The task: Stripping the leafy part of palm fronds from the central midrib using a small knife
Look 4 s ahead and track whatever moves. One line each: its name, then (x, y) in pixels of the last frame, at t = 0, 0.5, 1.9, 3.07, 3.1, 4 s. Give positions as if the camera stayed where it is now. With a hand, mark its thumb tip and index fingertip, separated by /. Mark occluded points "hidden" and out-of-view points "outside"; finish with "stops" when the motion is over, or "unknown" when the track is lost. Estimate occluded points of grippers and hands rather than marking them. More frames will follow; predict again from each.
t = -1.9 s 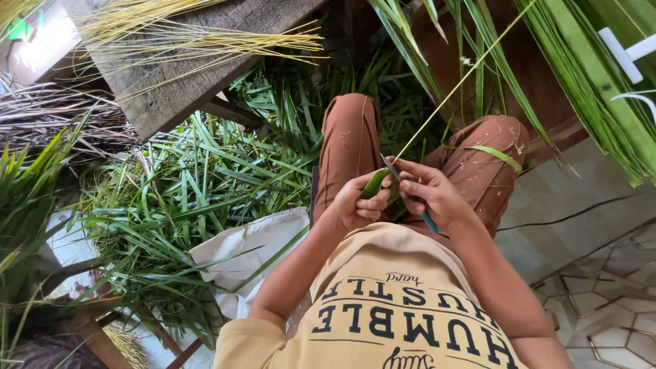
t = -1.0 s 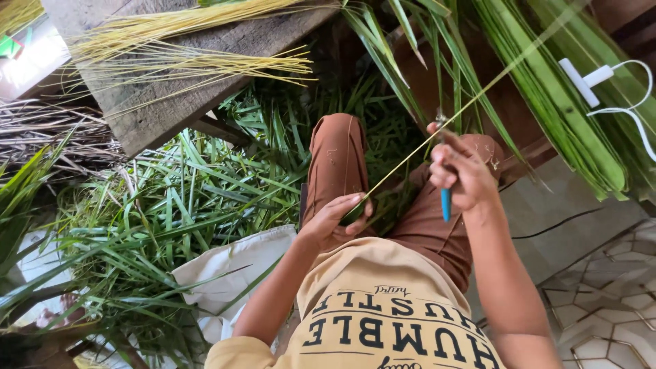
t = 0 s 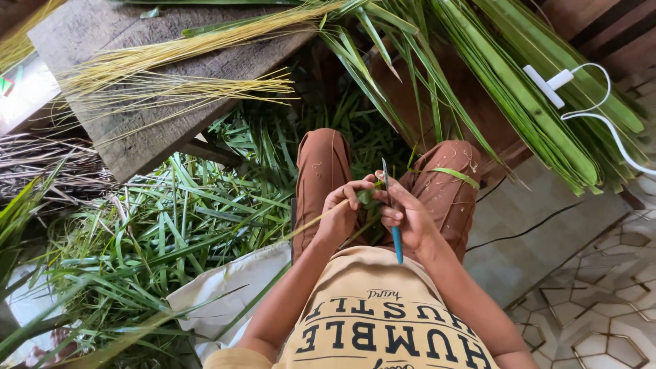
small knife with blue handle: (392, 210) (398, 204) (399, 182) (391, 183) (392, 182) (375, 207)
thin palm midrib with leaf remnant: (282, 239) (282, 213) (362, 206) (356, 196) (356, 197) (356, 183)
left hand: (359, 201)/(354, 211) (359, 204)/(364, 194) (357, 216)/(369, 209) (353, 207)/(361, 196) (352, 208)/(360, 197) (351, 193)/(358, 183)
right hand: (392, 188)/(380, 173) (397, 181)/(393, 167) (394, 169)/(390, 143) (387, 168)/(389, 141) (387, 168)/(389, 140) (368, 193)/(365, 172)

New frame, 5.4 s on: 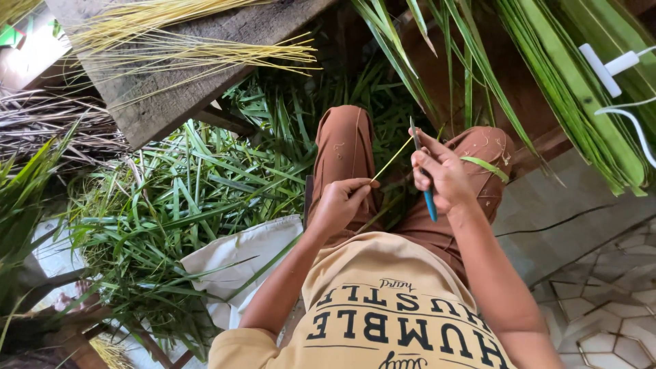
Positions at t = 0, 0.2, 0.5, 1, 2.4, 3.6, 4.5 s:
small knife with blue handle: (423, 171) (408, 183) (429, 168) (448, 155) (562, 143) hidden (451, 168)
long green palm leaflet: hidden hidden hidden hidden hidden (534, 61) (472, 69)
left hand: (368, 191)/(376, 186) (372, 189)/(379, 181) (368, 185)/(374, 178) (364, 182)/(373, 183) (322, 149)/(323, 146) (338, 159)/(340, 152) (388, 188)/(400, 171)
right hand: (418, 154)/(415, 127) (403, 167)/(404, 139) (422, 152)/(434, 116) (447, 137)/(452, 109) (558, 140)/(566, 126) (581, 144)/(590, 142) (452, 144)/(451, 135)

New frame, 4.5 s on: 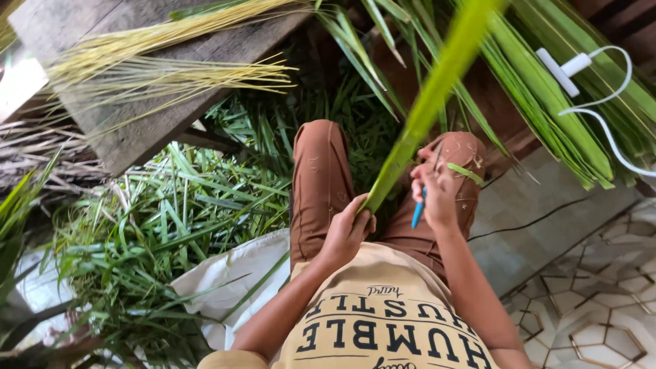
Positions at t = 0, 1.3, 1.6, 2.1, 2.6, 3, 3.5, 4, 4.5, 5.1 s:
small knife with blue handle: (426, 187) (376, 211) (376, 208) (390, 195) (396, 185) (378, 200) (391, 184) (394, 184) (383, 198) (385, 188)
long green palm leaflet: (436, 92) (406, 89) (393, 86) (394, 90) (400, 98) (393, 96) (398, 117) (390, 135) (370, 151) (375, 158)
left hand: (365, 212)/(376, 194) (354, 190)/(358, 197) (354, 189)/(361, 198) (350, 221)/(358, 184) (352, 218)/(351, 193) (356, 210)/(350, 177) (319, 257)/(328, 190) (346, 201)/(348, 194) (350, 197)/(348, 186) (351, 200)/(358, 192)
right hand: (425, 164)/(423, 154) (365, 202)/(359, 176) (370, 197)/(364, 174) (381, 172)/(381, 148) (391, 159)/(389, 138) (371, 179)/(374, 153) (388, 158)/(389, 133) (391, 159)/(395, 136) (377, 172)/(383, 146) (381, 172)/(383, 146)

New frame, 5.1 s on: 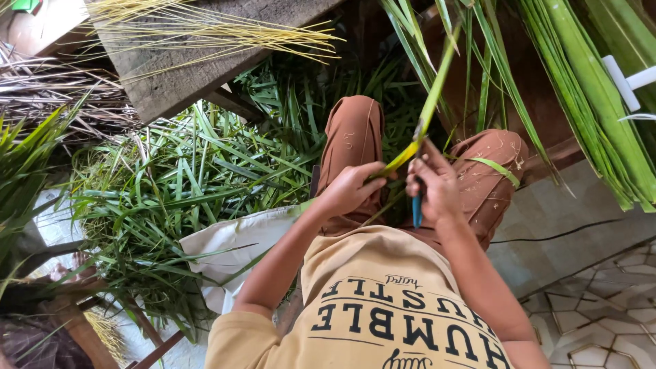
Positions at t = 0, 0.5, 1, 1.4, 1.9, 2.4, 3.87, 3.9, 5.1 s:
small knife with blue handle: (417, 177) (461, 161) (445, 171) (382, 185) (381, 187) (385, 177) (387, 190) (387, 189) (411, 171)
long green palm leaflet: (415, 146) (401, 153) (308, 115) (370, 127) (365, 118) (389, 134) (390, 146) (390, 146) (379, 161)
left hand: (384, 183)/(392, 176) (343, 191)/(350, 181) (308, 131)/(320, 125) (365, 146)/(367, 130) (360, 131)/(362, 120) (378, 143)/(382, 127) (375, 149)/(379, 156) (374, 148)/(379, 155) (364, 165)/(365, 175)
right hand: (416, 161)/(423, 135) (466, 137)/(480, 110) (443, 147)/(440, 143) (373, 175)/(376, 140) (372, 175)/(370, 148) (380, 155)/(380, 133) (384, 170)/(378, 145) (383, 170)/(377, 145) (412, 152)/(413, 122)

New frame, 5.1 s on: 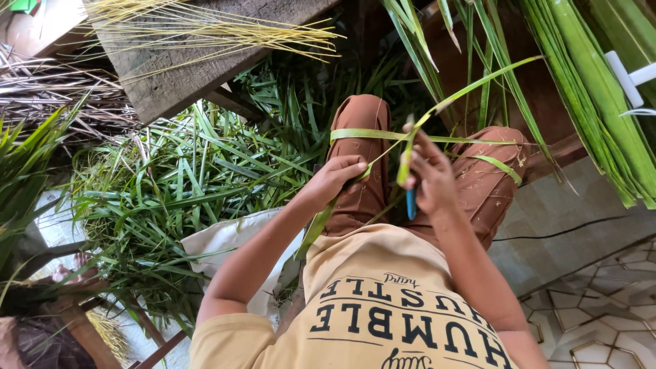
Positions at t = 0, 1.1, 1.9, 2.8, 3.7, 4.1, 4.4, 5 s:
small knife with blue handle: (410, 171) (431, 159) (401, 190) (423, 178) (402, 191) (436, 176) (454, 168) (416, 185)
long green palm leaflet: (377, 161) (390, 156) (380, 161) (374, 171) (378, 165) (364, 174) (335, 166) (392, 161)
left hand: (363, 165)/(363, 176) (371, 173)/(380, 173) (378, 166)/(384, 163) (357, 177)/(364, 184) (372, 173)/(379, 189) (353, 185)/(360, 201) (339, 172)/(340, 178) (372, 182)/(374, 167)
right hand: (411, 152)/(412, 122) (432, 137)/(435, 112) (394, 176)/(393, 145) (420, 160)/(419, 132) (400, 177)/(396, 148) (436, 152)/(435, 122) (455, 143)/(461, 111) (414, 168)/(419, 145)

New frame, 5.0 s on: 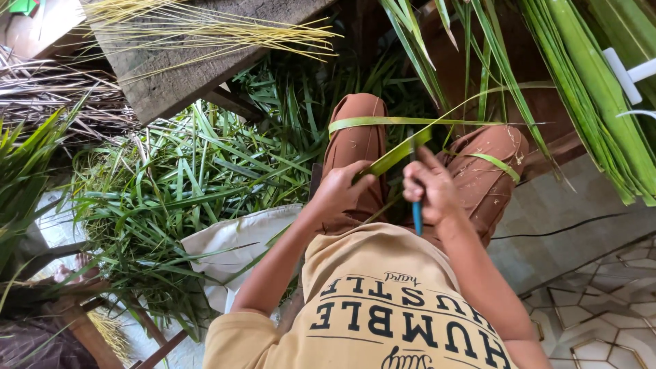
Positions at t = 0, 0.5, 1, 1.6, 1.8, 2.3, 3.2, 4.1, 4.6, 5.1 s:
small knife with blue handle: (415, 182) (397, 194) (412, 190) (410, 190) (410, 192) (428, 184) (404, 197) (400, 188) (426, 167) (404, 196)
long green palm leaflet: (392, 159) (414, 151) (394, 158) (389, 154) (392, 155) (373, 156) (425, 150) (395, 134) (412, 137) (419, 124)
left hand: (371, 180)/(373, 165) (375, 167)/(378, 175) (377, 170)/(385, 174) (369, 168)/(376, 173) (371, 172)/(377, 178) (368, 170)/(371, 175) (383, 169)/(387, 177) (372, 179)/(378, 170) (364, 198)/(374, 180) (372, 185)/(380, 167)
right hand: (414, 166)/(418, 142) (391, 181)/(388, 171) (406, 168)/(407, 142) (399, 176)/(401, 143) (401, 174)/(397, 147) (423, 159)/(422, 125) (396, 184)/(393, 173) (389, 171)/(387, 150) (427, 144)/(426, 122) (395, 178)/(392, 151)

